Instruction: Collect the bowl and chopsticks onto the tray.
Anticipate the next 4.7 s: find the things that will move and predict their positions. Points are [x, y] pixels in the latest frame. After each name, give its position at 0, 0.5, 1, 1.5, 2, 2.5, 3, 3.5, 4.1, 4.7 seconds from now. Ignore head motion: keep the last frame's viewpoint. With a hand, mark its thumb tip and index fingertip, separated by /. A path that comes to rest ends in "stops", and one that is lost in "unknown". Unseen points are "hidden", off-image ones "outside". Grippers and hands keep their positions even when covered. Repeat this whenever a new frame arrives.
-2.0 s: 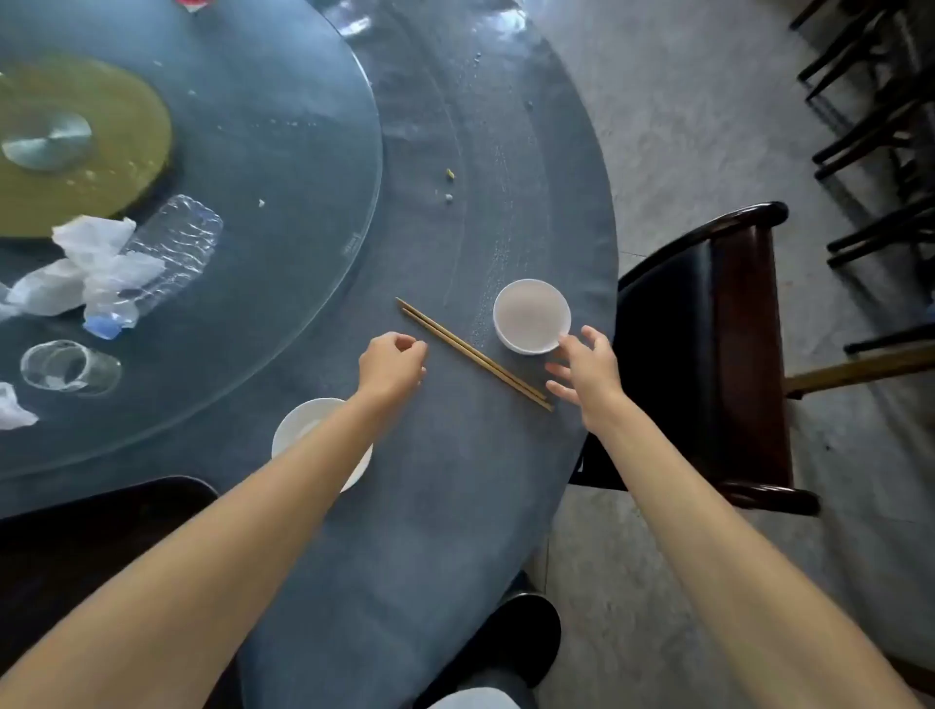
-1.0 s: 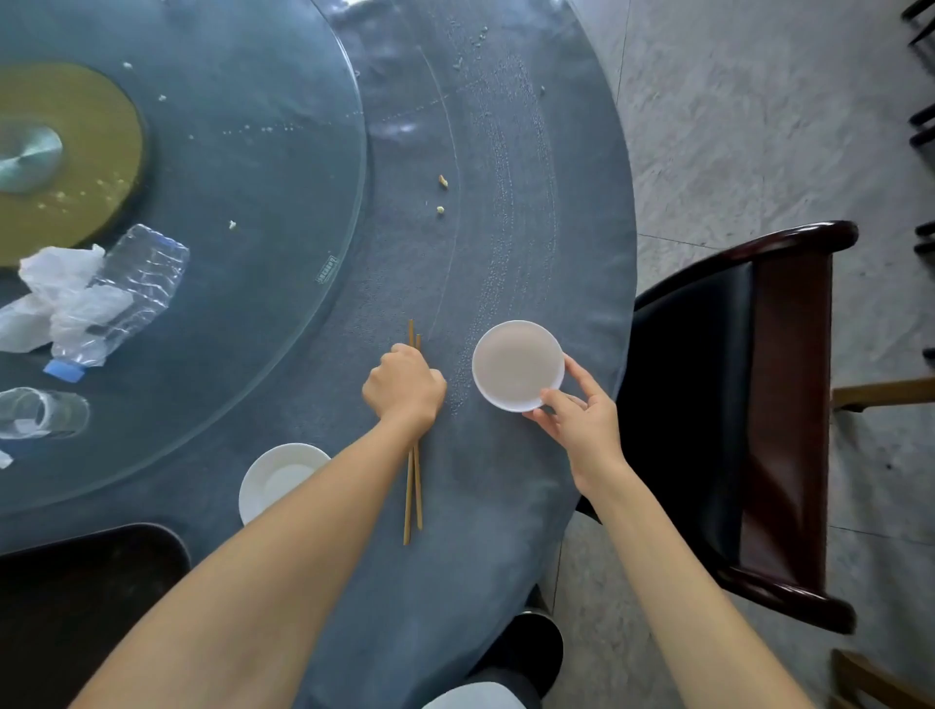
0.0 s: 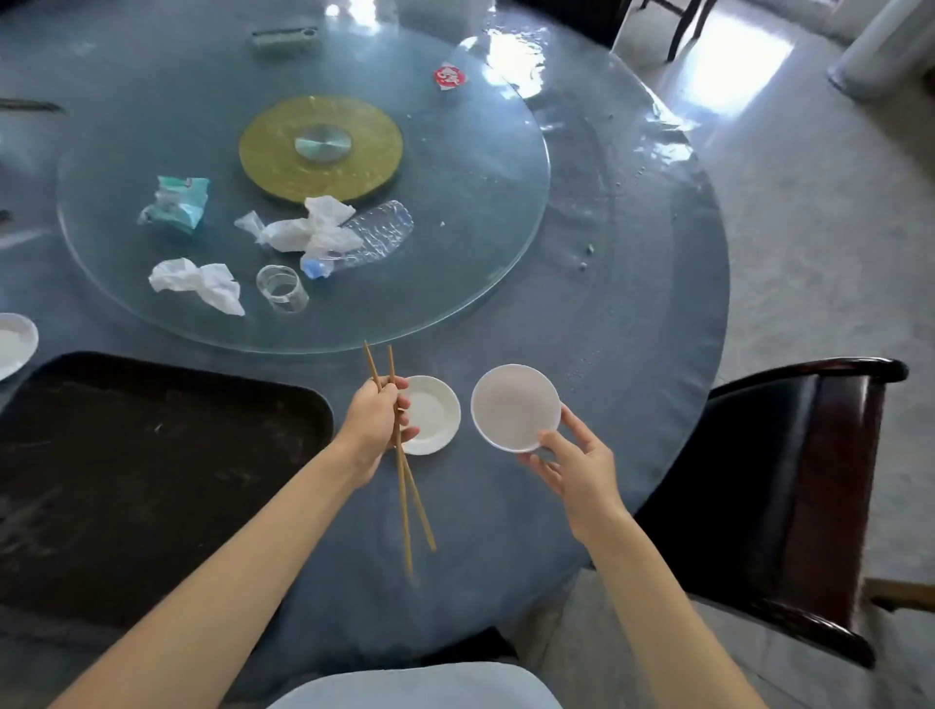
white bowl: [516, 408] [204, 555] outside outside outside outside outside outside outside outside
wooden chopsticks: [400, 456] outside outside outside outside outside outside outside outside outside
left hand: [388, 393]/[406, 389] outside/[20, 617] outside outside outside outside outside outside outside outside
right hand: [537, 435]/[555, 400] [231, 587]/[249, 531] outside outside outside outside outside outside outside outside

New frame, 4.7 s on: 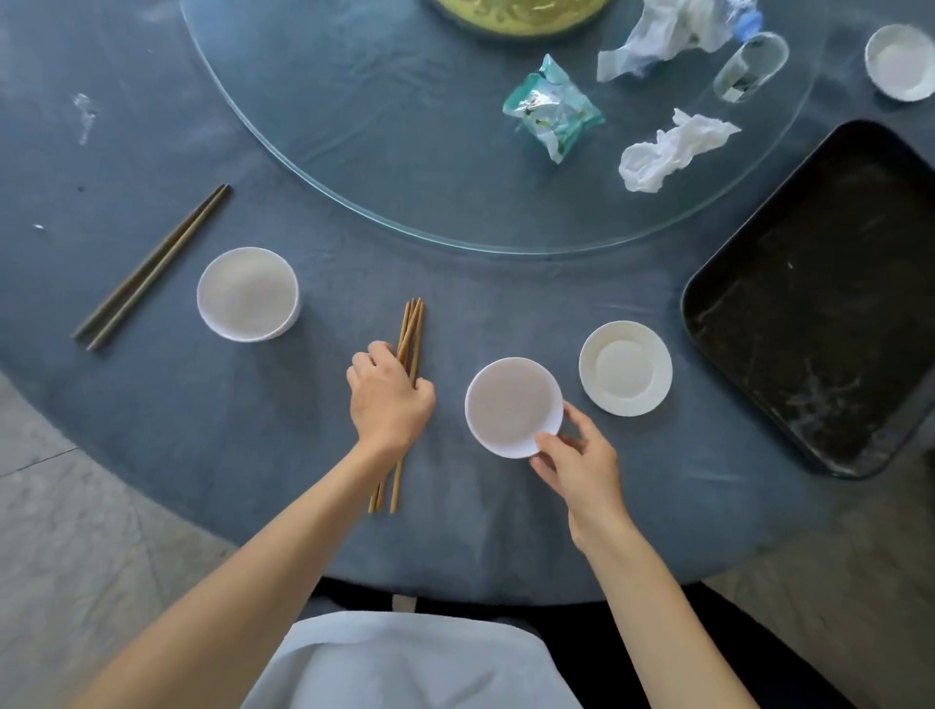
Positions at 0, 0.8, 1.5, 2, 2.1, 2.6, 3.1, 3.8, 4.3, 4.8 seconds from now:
white bowl: [514, 406] [495, 402] [253, 291] [230, 292] [240, 293] [253, 289] [263, 325] outside outside outside
white bowl: [513, 411] [497, 408] [259, 298] [246, 300] [255, 301] [266, 297] [275, 332] outside outside outside
white bowl: [248, 294] [248, 294] [248, 294] hidden hidden hidden hidden outside outside outside
wooden chopsticks: [394, 408] [375, 403] [98, 296] [149, 280] [162, 287] [156, 296] [131, 292] outside outside outside
wooden chopsticks: [405, 408] [378, 399] hidden hidden hidden hidden hidden hidden hidden hidden
dark wooden chopsticks: [153, 266] [153, 266] [153, 266] [175, 254] hidden hidden hidden hidden hidden hidden
left hand: [416, 381]/[390, 359] [388, 362]/[380, 367] [124, 253]/[118, 269] [166, 250]/[160, 242] [172, 251]/[165, 237] [177, 257]/[174, 246] [181, 249]/[153, 270] outside outside outside
right hand: [541, 435]/[554, 400] [516, 435]/[518, 398] [272, 335]/[267, 298] [254, 329]/[258, 282] [257, 332]/[271, 286] [250, 317]/[282, 300] [257, 365]/[290, 336] outside outside outside

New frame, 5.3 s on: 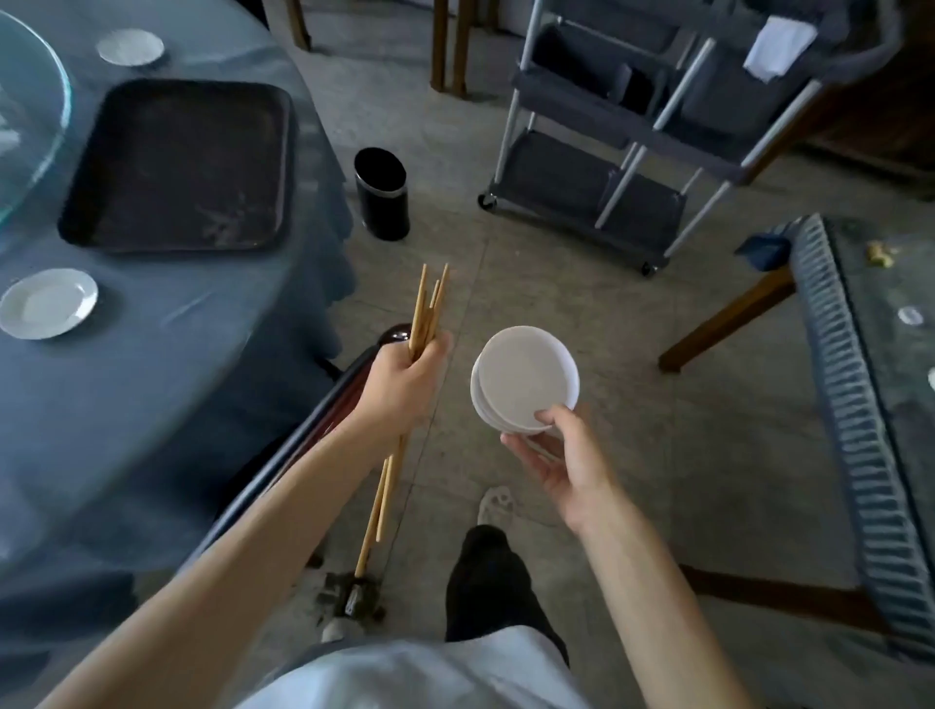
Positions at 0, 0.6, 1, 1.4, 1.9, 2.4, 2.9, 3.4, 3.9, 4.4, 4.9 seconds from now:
white bowl: [527, 379] [504, 188] [385, 131] [241, 138] [92, 176] [88, 194] stops
white bowl: [520, 384] [499, 208] [388, 153] [252, 162] [112, 199] [110, 213] stops
white bowl: [514, 390] [499, 201] [386, 145] [249, 154] [104, 183] hidden hidden hidden hidden hidden hidden
wooden chopsticks: [402, 415] [429, 265] [353, 203] [242, 225] [120, 237] [72, 242] [84, 226] [53, 189] [98, 102] [184, 186] [194, 192]
left hand: [446, 334]/[431, 371] [422, 195]/[422, 220] [318, 147]/[326, 164] [165, 184]/[188, 196] [32, 218]/[65, 219] [9, 225]/[47, 229] [66, 202]/[96, 211] [91, 198]/[82, 177] [142, 116]/[156, 124] [193, 181]/[195, 184] [197, 185]/[170, 200]
right hand: [535, 420]/[531, 402] [521, 217]/[511, 218] [411, 152]/[400, 153] [274, 148]/[264, 156] [126, 174]/[106, 177] [118, 185]/[107, 189] [57, 175]/[16, 178] [35, 181]/[59, 193] [57, 75]/[69, 89] [176, 168]/[169, 179] [185, 177]/[165, 181]

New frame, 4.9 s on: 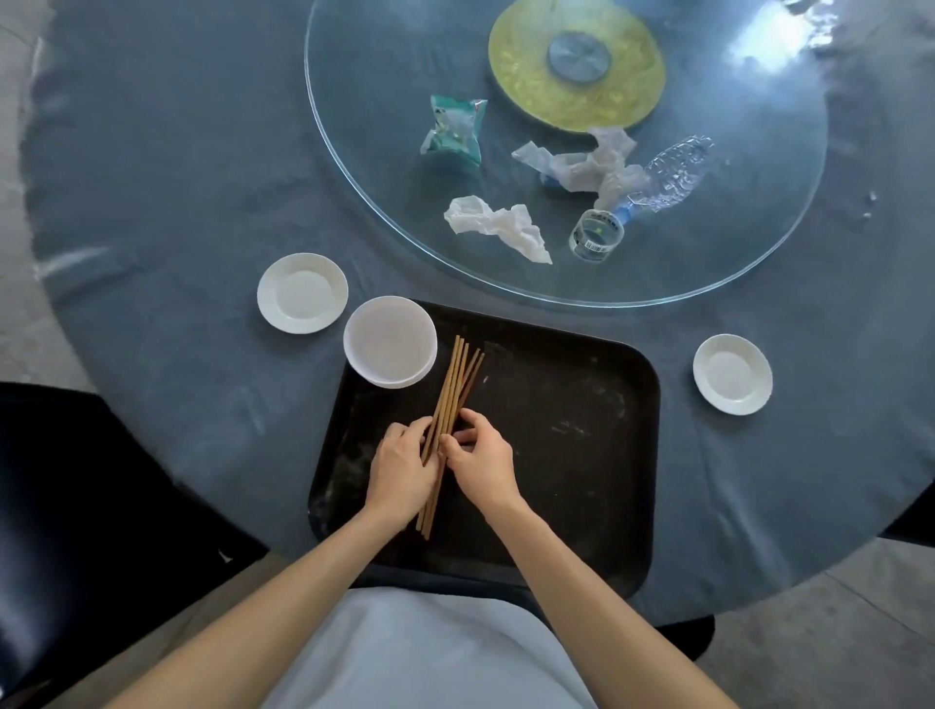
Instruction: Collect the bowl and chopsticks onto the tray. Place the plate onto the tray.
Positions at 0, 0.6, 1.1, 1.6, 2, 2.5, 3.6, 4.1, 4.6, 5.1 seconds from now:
small white plate: [302, 292] [302, 292] [302, 292] [302, 292] [302, 292] [308, 271] [749, 375] [733, 373] [738, 370] [677, 314]
small white plate: [732, 374] [732, 374] [732, 374] [732, 374] [732, 374] [732, 374] hidden [738, 377] [745, 372] [684, 317]
left hand: [437, 447]/[426, 410] [429, 447]/[420, 410] [421, 464]/[422, 431] [220, 290]/[232, 290] [247, 302]/[252, 296] [259, 282]/[265, 256] [718, 363]/[724, 349] [701, 361]/[705, 351] [710, 355]/[720, 344] [643, 305]/[640, 289]
right hand: [445, 435]/[464, 404] [453, 436]/[471, 405] [450, 437]/[462, 413] [440, 249]/[439, 242] [335, 272]/[338, 281] [347, 265]/[337, 245] [798, 407]/[797, 388] [784, 395]/[795, 376] [785, 398]/[790, 378] [739, 333]/[737, 313]

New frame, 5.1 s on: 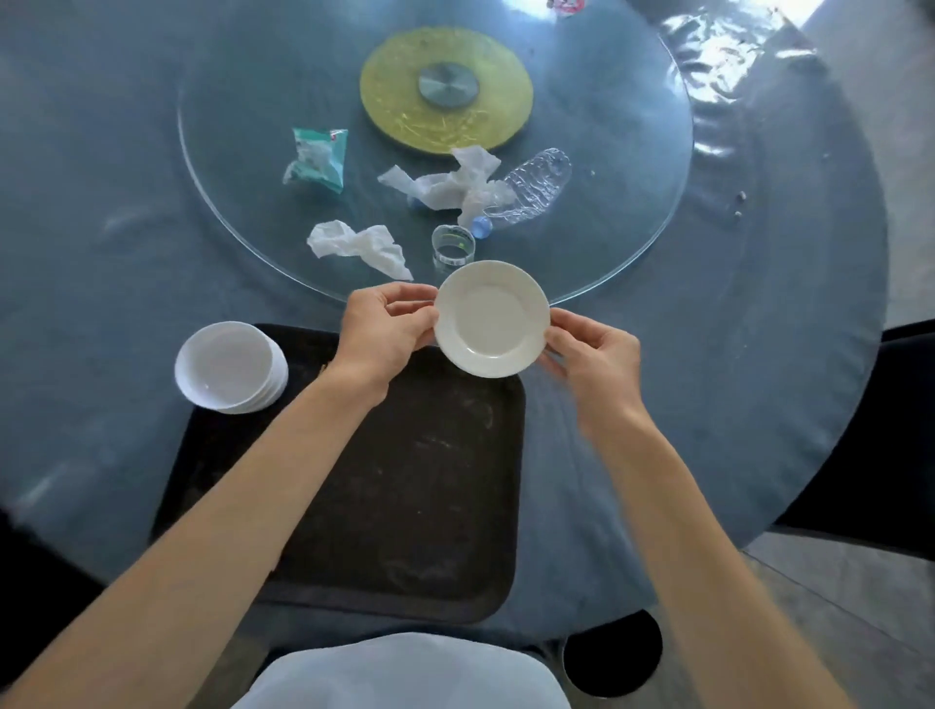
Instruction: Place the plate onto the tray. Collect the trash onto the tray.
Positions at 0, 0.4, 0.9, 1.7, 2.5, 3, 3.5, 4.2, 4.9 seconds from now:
small white plate: [491, 319] [288, 408] [233, 487] [240, 494] [236, 502] stops
small white plate: [491, 322] [270, 415] [208, 494] [211, 503] hidden hidden hidden hidden hidden
teal plastic wrapper: [317, 158] [317, 158] [317, 158] [317, 158] [317, 158] [321, 162] [331, 199] [387, 385] [383, 380]
twisted white tissue: [359, 246] [359, 246] [359, 246] [359, 246] [359, 246] [353, 243] [365, 278] [447, 412] [450, 410]
left hand: [439, 312]/[438, 296] [200, 420]/[203, 398] [137, 494]/[143, 507] [137, 488]/[152, 515] [299, 232]/[303, 190] [311, 202]/[324, 178] [293, 218]/[305, 209] [345, 425]/[368, 399] [409, 207]/[426, 190]
right hand: [542, 333]/[536, 314] [331, 404]/[326, 391] [267, 475]/[268, 462] [272, 475]/[280, 461] [395, 240]/[407, 217] [384, 266]/[372, 247] [395, 297]/[390, 283] [475, 444]/[473, 424] [460, 268]/[461, 243]

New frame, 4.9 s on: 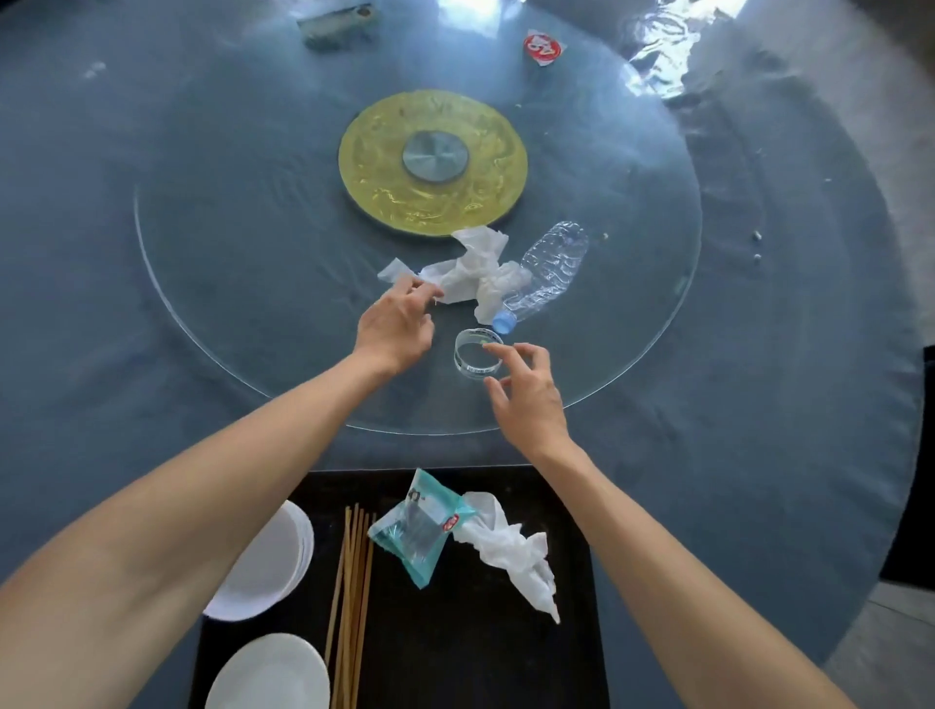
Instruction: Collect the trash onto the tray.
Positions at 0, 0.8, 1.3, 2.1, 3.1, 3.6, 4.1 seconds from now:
small clear plastic wrapper: [396, 273] [398, 281] [381, 509] [398, 595] stops
small clear glass: [479, 354] [500, 389] [506, 590] [471, 594] stops
large crumpled white tissue: [465, 265] [465, 265] [465, 265] [465, 265] [464, 263] [448, 336] [434, 551]
small crumpled white tissue: [501, 288] [501, 288] [501, 288] [501, 288] [485, 298] [492, 369] [537, 568]
left hand: [424, 318]/[438, 293] [417, 324]/[423, 315] [389, 586]/[387, 516] [405, 603]/[425, 544] [430, 292]/[444, 288] [412, 369]/[427, 359] [394, 608]/[406, 589]
right hand: [492, 379]/[487, 350] [521, 419]/[514, 411] [537, 612]/[539, 582] [529, 587]/[547, 538] [496, 319]/[480, 294] [490, 395]/[478, 354] [547, 607]/[537, 556]

